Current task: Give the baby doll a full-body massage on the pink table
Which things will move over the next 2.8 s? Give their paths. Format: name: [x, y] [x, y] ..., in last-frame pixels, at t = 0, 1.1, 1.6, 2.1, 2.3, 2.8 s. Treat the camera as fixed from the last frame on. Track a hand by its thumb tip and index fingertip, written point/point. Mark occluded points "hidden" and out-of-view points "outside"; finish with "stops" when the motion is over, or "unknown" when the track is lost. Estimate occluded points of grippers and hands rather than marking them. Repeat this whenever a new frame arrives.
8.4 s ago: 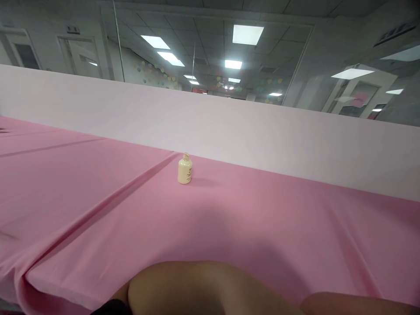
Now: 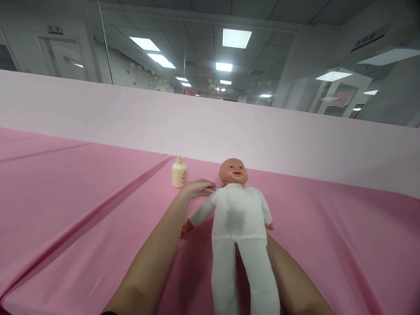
left hand: [218, 185]/[218, 188] [206, 192]/[203, 195] [205, 196]/[201, 194] [197, 192]/[199, 189] [209, 184]/[205, 176] [212, 191]/[212, 191]

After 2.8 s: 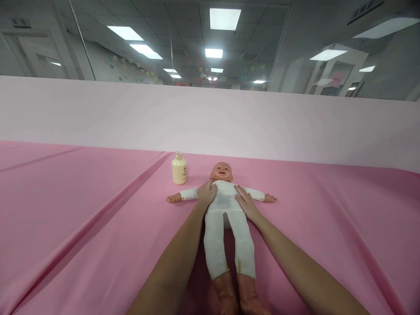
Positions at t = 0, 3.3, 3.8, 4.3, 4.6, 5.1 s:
right hand: [237, 194]/[235, 186] [184, 152]/[189, 139] [189, 182]/[189, 177] [231, 171]/[240, 164] [231, 173]/[228, 167] [233, 172]/[234, 166]

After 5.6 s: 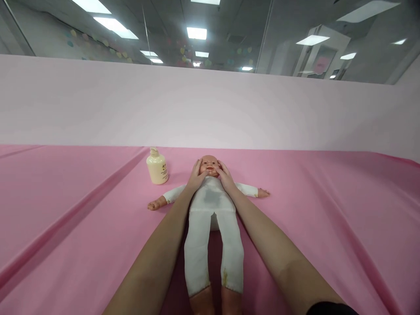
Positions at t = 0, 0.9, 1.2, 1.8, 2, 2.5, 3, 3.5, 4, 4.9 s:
left hand: [207, 170]/[203, 158] [208, 170]/[206, 159] [207, 170]/[202, 159] [207, 170]/[201, 159] [207, 170]/[202, 159] [207, 170]/[202, 159] [207, 170]/[201, 160] [207, 170]/[201, 160] [202, 166]/[201, 160] [200, 166]/[202, 160]

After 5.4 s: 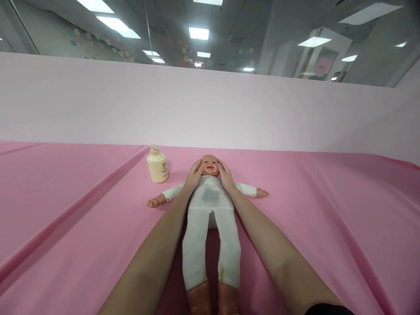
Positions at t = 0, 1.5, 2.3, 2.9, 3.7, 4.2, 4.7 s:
left hand: [203, 165]/[203, 160] [202, 173]/[202, 160] [202, 173]/[202, 160] [207, 174]/[202, 159] [204, 169]/[202, 159] stops
right hand: [220, 165]/[217, 160] [218, 173]/[218, 159] [217, 173]/[218, 159] [213, 173]/[218, 158] [215, 167]/[217, 158] [220, 165]/[218, 159] [216, 167]/[217, 159]

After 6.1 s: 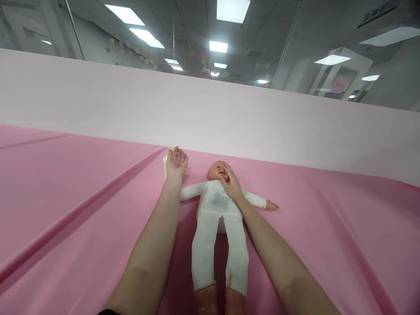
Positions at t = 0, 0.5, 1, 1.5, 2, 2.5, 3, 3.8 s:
right hand: [221, 177]/[223, 166] [222, 177]/[223, 167] [200, 163]/[196, 147] [221, 194]/[216, 181] [214, 249]/[207, 225] [216, 241]/[207, 221] [237, 213]/[229, 199] [239, 203]/[235, 191]

